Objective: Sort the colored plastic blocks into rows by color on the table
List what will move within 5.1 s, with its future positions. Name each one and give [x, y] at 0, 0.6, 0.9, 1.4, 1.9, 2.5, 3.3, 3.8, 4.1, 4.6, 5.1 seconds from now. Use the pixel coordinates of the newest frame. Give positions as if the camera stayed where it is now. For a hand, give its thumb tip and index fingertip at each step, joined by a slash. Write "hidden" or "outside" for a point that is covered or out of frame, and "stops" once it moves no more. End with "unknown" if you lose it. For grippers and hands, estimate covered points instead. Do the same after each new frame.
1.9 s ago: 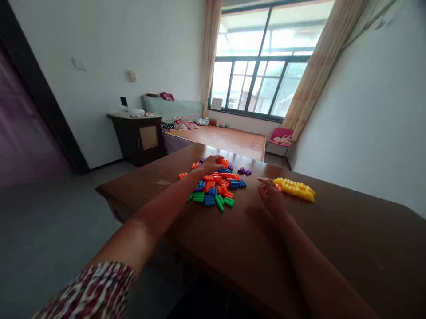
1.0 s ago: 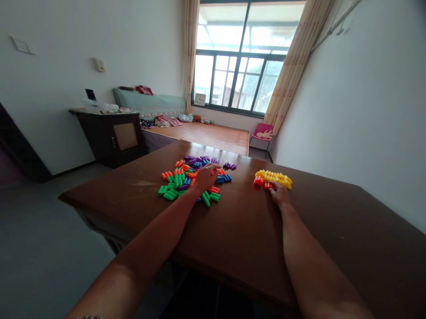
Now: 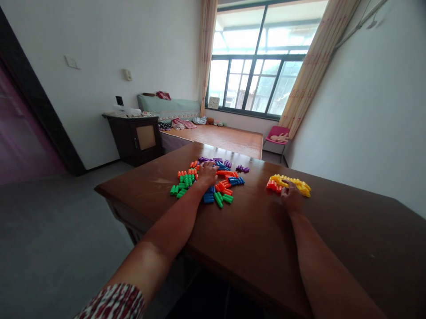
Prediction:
orange plastic block: hidden hidden [220, 174] [242, 183] [281, 190] stops
orange plastic block: hidden hidden hidden hidden hidden hidden [211, 174] [235, 179] [292, 185] [287, 192] [286, 193]
left hand: [217, 175]/[220, 169] [220, 176]/[222, 174] [222, 176]/[222, 175] [243, 183]/[243, 178] [238, 175]/[238, 172] [213, 160]/[215, 156] [209, 176]/[211, 173] [241, 185]/[238, 179] [240, 180]/[238, 176] [230, 168]/[229, 165] [228, 178]/[230, 173]
right hand: [285, 188]/[282, 181] [274, 185]/[269, 179] [269, 186]/[263, 181] [240, 189]/[240, 178] [286, 187]/[293, 185] [285, 184]/[289, 183] [281, 183]/[278, 177] [237, 188]/[236, 178] [284, 184]/[287, 180] [290, 195]/[290, 192] [294, 191]/[291, 184]

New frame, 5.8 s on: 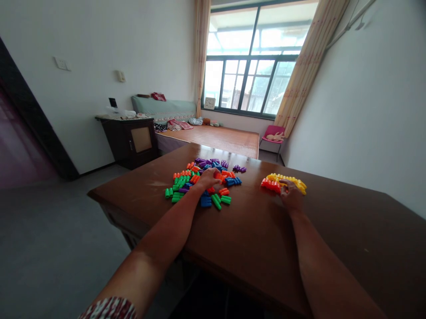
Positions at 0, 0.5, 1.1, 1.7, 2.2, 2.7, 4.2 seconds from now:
orange plastic block: [218, 176] [221, 177] [226, 177] [245, 181] [294, 194] [292, 194] hidden
left hand: [220, 182]/[221, 174] [217, 177]/[220, 172] [226, 182]/[228, 177] [236, 187]/[239, 174] [232, 179]/[235, 176] [231, 179]/[234, 176] [223, 179]/[226, 174]
right hand: [284, 186]/[280, 180] [261, 185]/[255, 181] [257, 184]/[252, 180] [250, 185]/[251, 180] [295, 197]/[299, 196] [292, 193]/[294, 193] [290, 186]/[286, 180]

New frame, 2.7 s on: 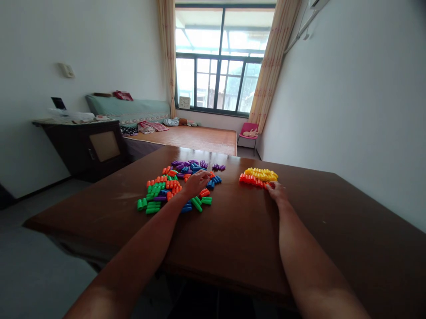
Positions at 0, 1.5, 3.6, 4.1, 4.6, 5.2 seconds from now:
orange plastic block: hidden hidden [201, 181] [212, 182] [265, 173] [274, 183]
left hand: [210, 179]/[213, 177] [202, 180]/[206, 175] [203, 186]/[205, 177] [216, 188]/[215, 179] [221, 186]/[220, 180] [218, 184]/[218, 180]
right hand: [268, 185]/[269, 184] [265, 178]/[261, 174] [272, 183]/[269, 176] [216, 191]/[216, 178] [258, 179]/[260, 171] [271, 187]/[270, 178]

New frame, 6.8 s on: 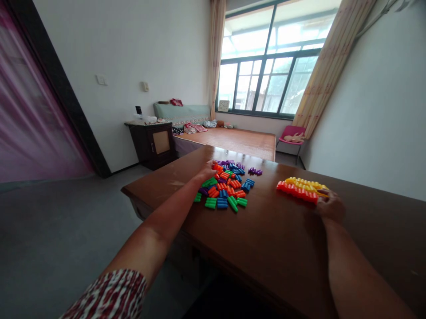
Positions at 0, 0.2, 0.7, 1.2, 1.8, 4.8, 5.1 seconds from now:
orange plastic block: hidden [206, 164] [225, 175] [260, 184] [286, 198] [294, 198] [294, 198]
left hand: [217, 172]/[218, 165] [208, 170]/[209, 164] [226, 179]/[226, 174] [256, 189]/[265, 177] [258, 195]/[266, 190] [200, 181]/[200, 174] [221, 207]/[221, 183]
right hand: [324, 197]/[318, 190] [323, 197]/[318, 191] [328, 196]/[322, 188] [278, 183]/[273, 182] [286, 192]/[289, 195] [348, 198]/[334, 202] [245, 208]/[245, 193]

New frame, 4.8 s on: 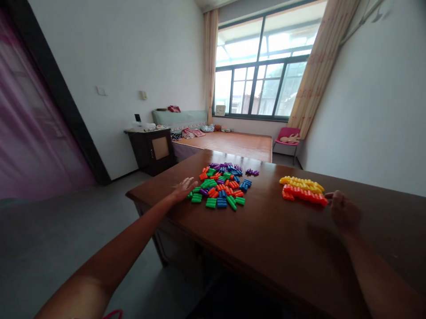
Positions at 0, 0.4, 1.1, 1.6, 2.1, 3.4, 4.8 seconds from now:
pile of mixed colored blocks: [220, 186] [224, 186] [230, 184] [238, 186] [234, 189] [238, 189] [238, 189]
left hand: [201, 182]/[200, 176] [221, 206]/[220, 185] [210, 168]/[207, 167] [229, 184]/[230, 174] [218, 189]/[224, 181] [223, 162]/[224, 159] [219, 160]/[220, 160]
right hand: [336, 192]/[325, 196] [243, 206]/[243, 192] [261, 192]/[259, 188] [258, 196]/[256, 192] [258, 193]/[256, 192] [306, 186]/[310, 189] [286, 188]/[284, 184]

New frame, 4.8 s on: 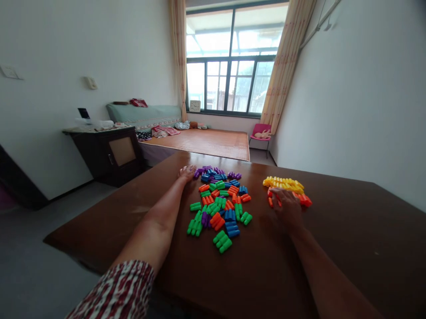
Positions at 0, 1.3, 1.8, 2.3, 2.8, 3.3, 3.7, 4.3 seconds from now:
orange plastic block: hidden [273, 201] [285, 202] [298, 205] stops
right hand: [274, 195]/[270, 190] [269, 197]/[264, 193] [290, 189]/[285, 186] [338, 193]/[331, 191] [329, 192]/[321, 192] stops

